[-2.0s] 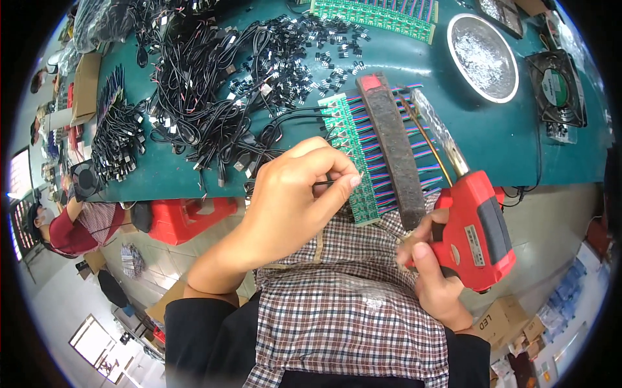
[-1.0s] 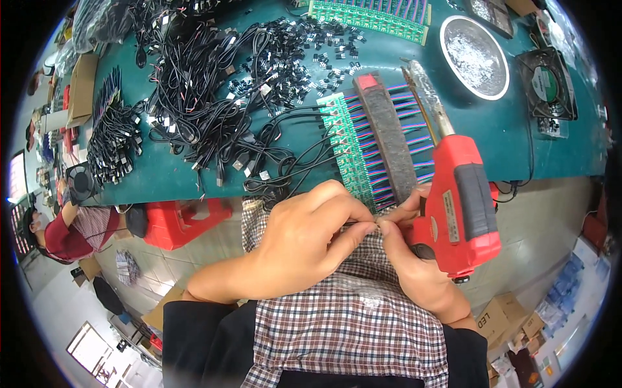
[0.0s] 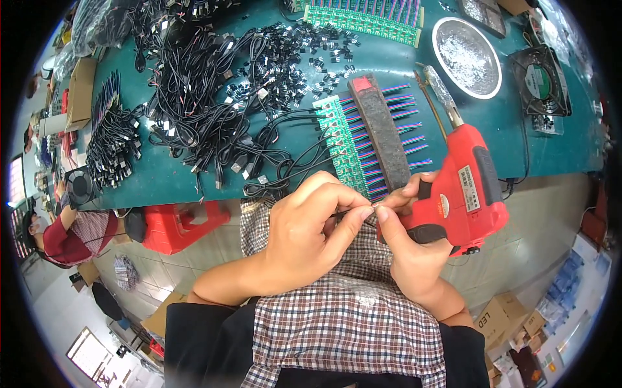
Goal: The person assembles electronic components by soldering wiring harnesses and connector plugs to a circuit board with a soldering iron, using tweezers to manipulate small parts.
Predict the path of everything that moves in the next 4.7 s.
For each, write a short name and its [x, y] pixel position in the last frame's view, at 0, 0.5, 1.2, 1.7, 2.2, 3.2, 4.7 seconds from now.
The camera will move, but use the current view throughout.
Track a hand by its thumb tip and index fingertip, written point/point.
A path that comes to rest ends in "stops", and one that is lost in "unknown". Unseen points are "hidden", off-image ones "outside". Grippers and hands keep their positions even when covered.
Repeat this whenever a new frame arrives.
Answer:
red soldering gun: [466, 167] [463, 165] [466, 219] [441, 238] [449, 239] [454, 243] [456, 240]
black USB cable: [342, 212] [342, 213] [324, 170] [326, 167] [326, 168] [325, 169] [333, 170]
left hand: [361, 209]/[358, 205] [363, 210]/[361, 205] [332, 164]/[330, 163] stops
right hand: [378, 211]/[416, 175] [377, 212]/[415, 175] [418, 257]/[432, 227] [407, 272]/[411, 256] [408, 274]/[412, 258] [419, 270]/[425, 271] [421, 269]/[425, 276]

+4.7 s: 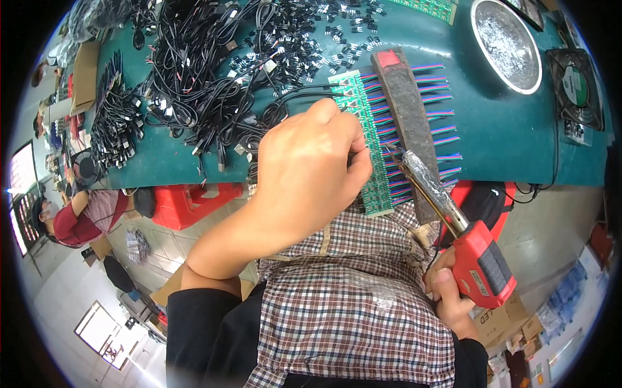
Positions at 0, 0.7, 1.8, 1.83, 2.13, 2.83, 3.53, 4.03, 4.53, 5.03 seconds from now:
red soldering gun: [475, 242] [482, 239] [465, 244] [465, 244] [463, 242] [471, 246] [467, 249] [471, 251] [466, 249] [480, 247]
black USB cable: [352, 153] [273, 166] hidden hidden hidden hidden hidden hidden hidden hidden
black USB cable: hidden [242, 99] [342, 169] [342, 169] [343, 169] [344, 169] [351, 171] [284, 158] [284, 158] [291, 169]
left hand: [353, 148]/[348, 148] [230, 88]/[224, 77] [355, 161]/[347, 161] [356, 161]/[346, 161] [356, 162]/[345, 162] [355, 162]/[345, 163] [358, 161]/[352, 164] [357, 161]/[351, 166] [357, 160]/[352, 166] [279, 80]/[271, 69]
right hand: [436, 270]/[439, 276] [445, 265]/[446, 264] [430, 273]/[432, 271] [429, 273]/[431, 272] [428, 271]/[430, 277] [431, 275]/[434, 275] [431, 277]/[432, 280] [432, 279]/[435, 277] [433, 276]/[433, 281] [444, 270]/[442, 274]

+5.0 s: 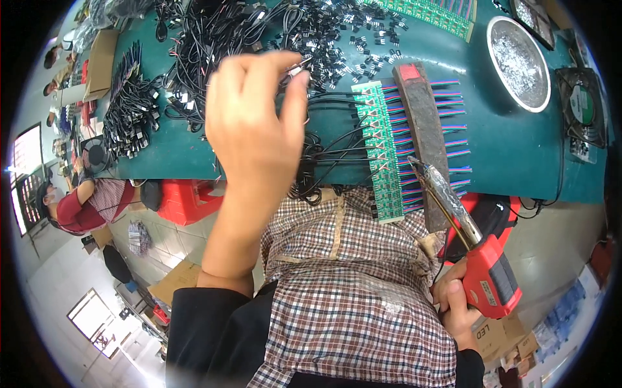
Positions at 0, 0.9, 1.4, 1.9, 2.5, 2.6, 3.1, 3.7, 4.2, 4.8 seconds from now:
red soldering gun: [485, 256] [486, 261] [470, 259] [472, 259] [487, 189] [489, 186] [491, 194] [483, 255] [465, 256] [464, 258]
black USB cable: [294, 74] [353, 181] [362, 177] [364, 174] [360, 199] [360, 201] [359, 208] [364, 170] stops
left hand: [305, 83]/[298, 71] [369, 175]/[365, 174] [372, 168]/[368, 171] [371, 164]/[365, 166] [395, 209]/[386, 208] [396, 211]/[386, 210] [385, 212]/[380, 206] [377, 168]/[369, 168] [373, 165]/[367, 162] [374, 165]/[368, 162]
right hand: [450, 278]/[448, 281] [446, 286]/[447, 283] [431, 289]/[436, 272] [438, 283]/[436, 288] [408, 225]/[437, 187] [407, 223]/[441, 182] [402, 221]/[429, 198] [437, 281]/[453, 257] [433, 280]/[434, 276] [425, 284]/[432, 271]

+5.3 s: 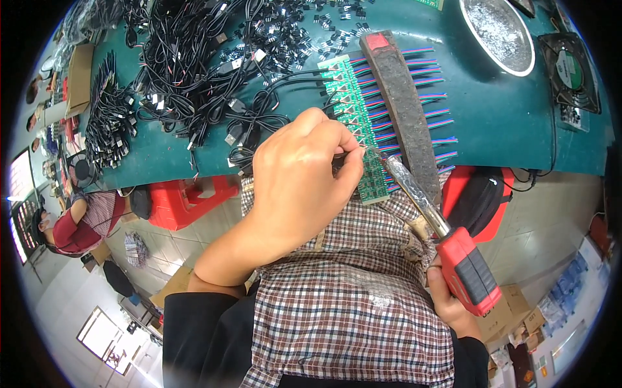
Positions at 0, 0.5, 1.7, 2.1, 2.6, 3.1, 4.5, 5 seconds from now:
red soldering gun: [459, 248] [470, 250] [467, 250] [458, 249] [471, 248] [478, 243] [471, 247] [457, 247]
black USB cable: [339, 157] [342, 159] [348, 158] [350, 159] [353, 156] [282, 168] hidden hidden
black USB cable: hidden hidden hidden hidden hidden [221, 80] [337, 170] [339, 162]
left hand: [348, 149]/[342, 149] [351, 153]/[344, 153] [351, 158]/[347, 155] [352, 157]/[348, 156] [349, 153]/[345, 148] [244, 63]/[235, 67] [350, 164]/[343, 163] [348, 157]/[341, 156]
right hand: [422, 276]/[428, 260] [429, 277]/[437, 258] [430, 277]/[433, 263] [421, 280]/[428, 263] [425, 278]/[431, 261] [439, 266]/[446, 258] [425, 276]/[432, 257] [417, 276]/[424, 260]

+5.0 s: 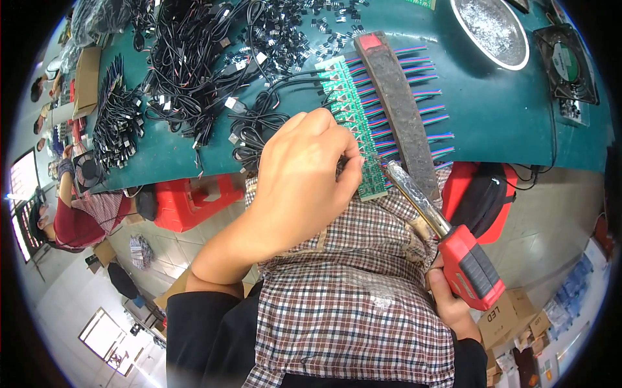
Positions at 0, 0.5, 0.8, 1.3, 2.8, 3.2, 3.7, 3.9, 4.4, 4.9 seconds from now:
red soldering gun: [461, 246] [457, 244] [465, 247] [463, 245] [471, 252] [477, 247] [480, 244] [485, 244] [498, 231] [506, 226]
black USB cable: [342, 163] [347, 161] [347, 161] hidden [358, 164] [354, 163] [289, 177] stops
black USB cable: hidden hidden hidden hidden hidden hidden [225, 82] [202, 104] [196, 85] [100, 104]
right hand: [422, 277]/[428, 261] [422, 276]/[427, 258] [425, 278]/[432, 260] [424, 277]/[430, 260] [429, 282]/[437, 266] [438, 272]/[443, 269] [443, 268]/[445, 267] [445, 264]/[448, 266] [454, 254]/[455, 253] [456, 248]/[456, 235]

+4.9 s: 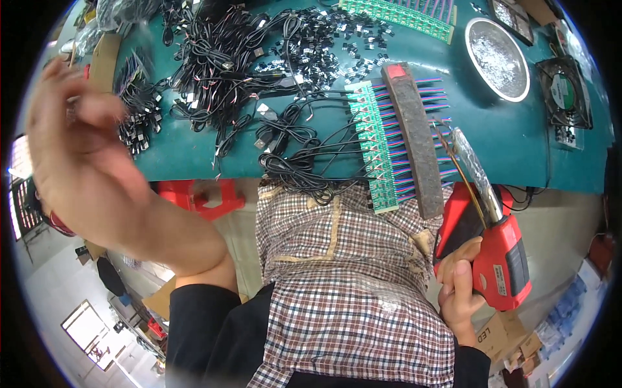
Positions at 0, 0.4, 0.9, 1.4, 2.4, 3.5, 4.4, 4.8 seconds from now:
red soldering gun: [502, 241] [467, 192] [467, 198] [473, 195] [477, 264] [465, 267] [465, 264] [470, 265]
black USB cable: [136, 82] [367, 214] [372, 220] [361, 212] [366, 184] hidden hidden [374, 182]
left hand: [73, 93]/[91, 64] [390, 217]/[390, 214] [387, 222]/[388, 212] [374, 215]/[374, 209] [372, 183]/[366, 181] unknown
right hand: [457, 260]/[457, 249] [410, 233]/[428, 192] [403, 228]/[421, 207] [406, 232]/[435, 204] [435, 291]/[446, 270] [425, 293]/[432, 279] [430, 289]/[433, 278] [430, 292]/[435, 273]

